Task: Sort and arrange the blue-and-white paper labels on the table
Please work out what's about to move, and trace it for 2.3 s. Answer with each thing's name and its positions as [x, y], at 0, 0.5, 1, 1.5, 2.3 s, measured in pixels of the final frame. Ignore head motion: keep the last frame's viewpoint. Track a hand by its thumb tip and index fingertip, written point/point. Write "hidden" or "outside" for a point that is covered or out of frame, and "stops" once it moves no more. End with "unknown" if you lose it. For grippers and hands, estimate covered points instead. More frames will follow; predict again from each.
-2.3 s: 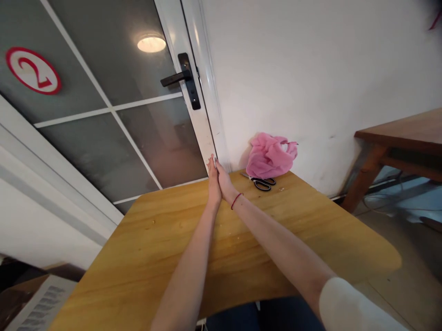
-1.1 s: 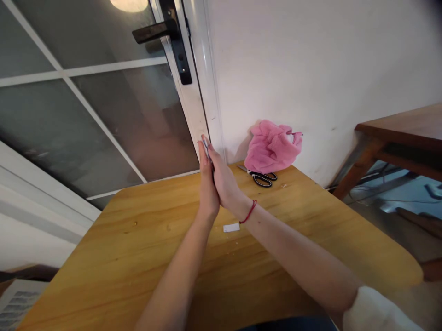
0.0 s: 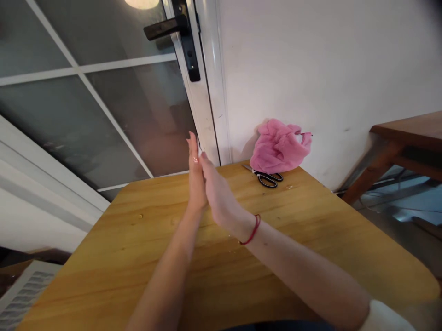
bunch of blue-and-white paper labels: hidden [202, 146] [210, 147] [188, 146] [191, 173]

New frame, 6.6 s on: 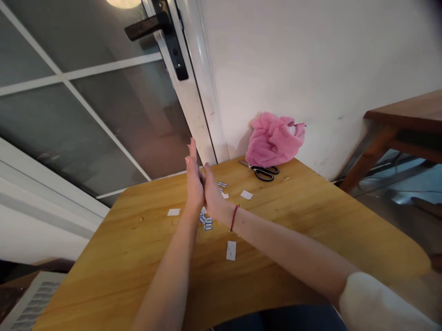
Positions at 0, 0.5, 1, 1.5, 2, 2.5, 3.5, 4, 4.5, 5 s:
bunch of blue-and-white paper labels: [207, 217] [207, 217] [207, 217] [207, 217] [207, 217] [210, 207] [226, 217] [225, 221] [226, 216] [224, 216]
left hand: [187, 158]/[196, 138] [211, 159]/[218, 142] [205, 162]/[208, 153] [148, 193]/[157, 188] [180, 236]/[168, 213] [204, 202]/[198, 189] [225, 216]/[220, 199] [216, 193]/[217, 185] [215, 195]/[217, 188] [210, 194]/[218, 189]
right hand: [204, 164]/[185, 164] [221, 153]/[209, 143] [215, 154]/[199, 152] [237, 159]/[234, 151] [239, 234]/[234, 196] [217, 214]/[214, 191] [232, 193]/[225, 188] [222, 189]/[215, 183] unknown

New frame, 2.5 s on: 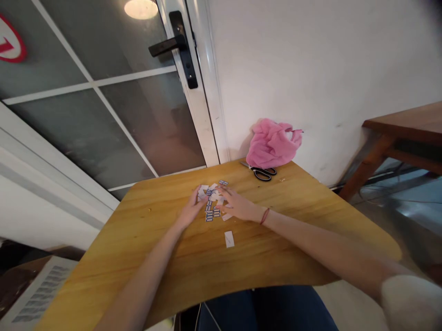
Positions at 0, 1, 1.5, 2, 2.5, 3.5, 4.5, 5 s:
bunch of blue-and-white paper labels: [212, 200] [226, 209] [225, 214] [226, 211] [224, 209] [224, 213] stops
left hand: [207, 197]/[202, 186] [225, 210]/[221, 195] [218, 190]/[218, 183] [217, 191]/[219, 186] [213, 190]/[219, 186] [205, 189]/[219, 186] stops
right hand: [218, 208]/[216, 188] [232, 189]/[226, 186] [224, 187]/[217, 181] unknown

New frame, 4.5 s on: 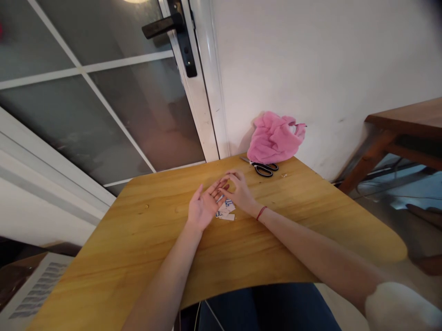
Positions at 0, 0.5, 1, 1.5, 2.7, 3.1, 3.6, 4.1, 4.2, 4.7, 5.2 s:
bunch of blue-and-white paper labels: [226, 210] [226, 210] [226, 210] [226, 210] [226, 210] [226, 210] [226, 210] [227, 204] [228, 209] [234, 211] [233, 217]
left hand: [204, 183]/[221, 180] [204, 184]/[221, 181] [204, 183]/[221, 179] [206, 184]/[220, 179] [207, 185]/[218, 178] [206, 185]/[217, 178] [208, 187]/[214, 180] [235, 207]/[229, 191] [232, 200]/[229, 191] [240, 204]/[233, 203] [236, 207]/[231, 211]
right hand: [221, 188]/[222, 183] [223, 186]/[222, 186] [227, 183]/[228, 184] [312, 170]/[312, 171] [317, 177]/[318, 177] [322, 169]/[320, 173] [319, 169]/[319, 176] unknown

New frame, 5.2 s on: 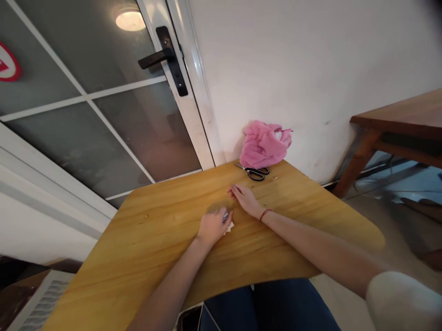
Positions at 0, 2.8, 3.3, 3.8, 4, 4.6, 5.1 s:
bunch of blue-and-white paper labels: [227, 221] [235, 199] [235, 198] [233, 197] [223, 186] [189, 148] [193, 143]
right hand: [230, 187]/[229, 193] [233, 190]/[228, 190] [234, 191]/[229, 190] [237, 189]/[229, 185] [223, 178]/[217, 174] [195, 144]/[189, 133] [207, 131]/[204, 118]

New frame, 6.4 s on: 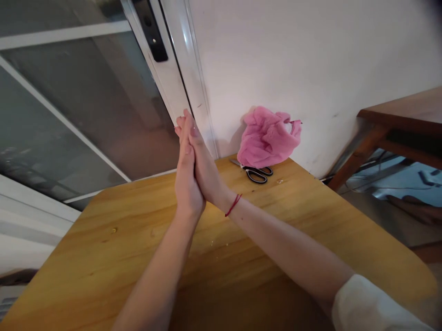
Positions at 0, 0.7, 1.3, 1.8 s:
bunch of blue-and-white paper labels: [197, 167] [197, 182] [219, 155] [219, 157]
left hand: [188, 140]/[194, 111] [183, 142]/[191, 133] [198, 211]/[194, 201] [205, 228]/[208, 221]

